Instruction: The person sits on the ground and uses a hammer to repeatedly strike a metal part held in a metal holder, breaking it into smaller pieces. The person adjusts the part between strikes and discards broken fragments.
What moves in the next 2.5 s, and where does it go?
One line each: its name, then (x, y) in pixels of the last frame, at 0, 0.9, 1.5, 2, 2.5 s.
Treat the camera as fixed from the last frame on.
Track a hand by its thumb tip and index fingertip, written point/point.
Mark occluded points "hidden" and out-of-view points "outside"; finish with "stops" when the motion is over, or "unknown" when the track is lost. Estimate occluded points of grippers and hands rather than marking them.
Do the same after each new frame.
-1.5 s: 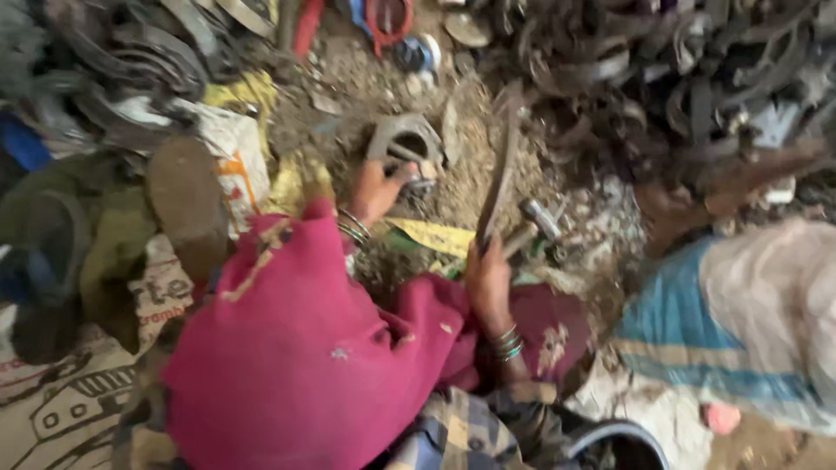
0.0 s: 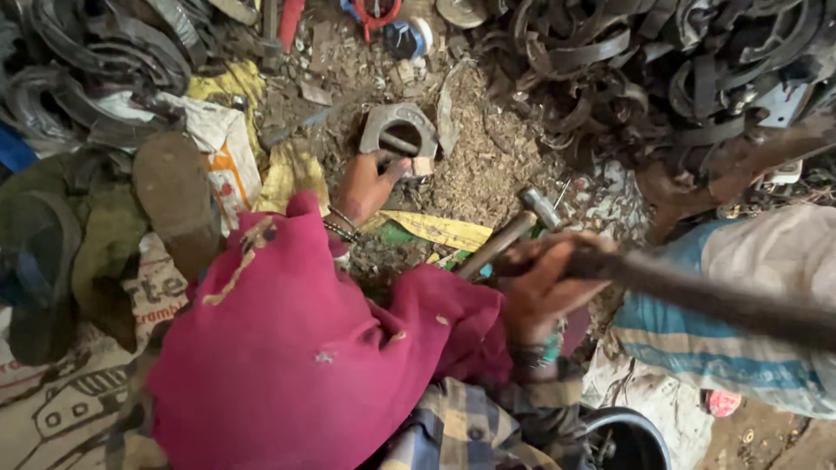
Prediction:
long metal striking bar: (699, 295) (442, 183) (443, 174) (550, 166) (717, 342)
right hand: (542, 246)/(558, 240) (443, 246)/(454, 232) (446, 236)/(455, 230) (474, 229)/(477, 230) (554, 240)/(556, 235)

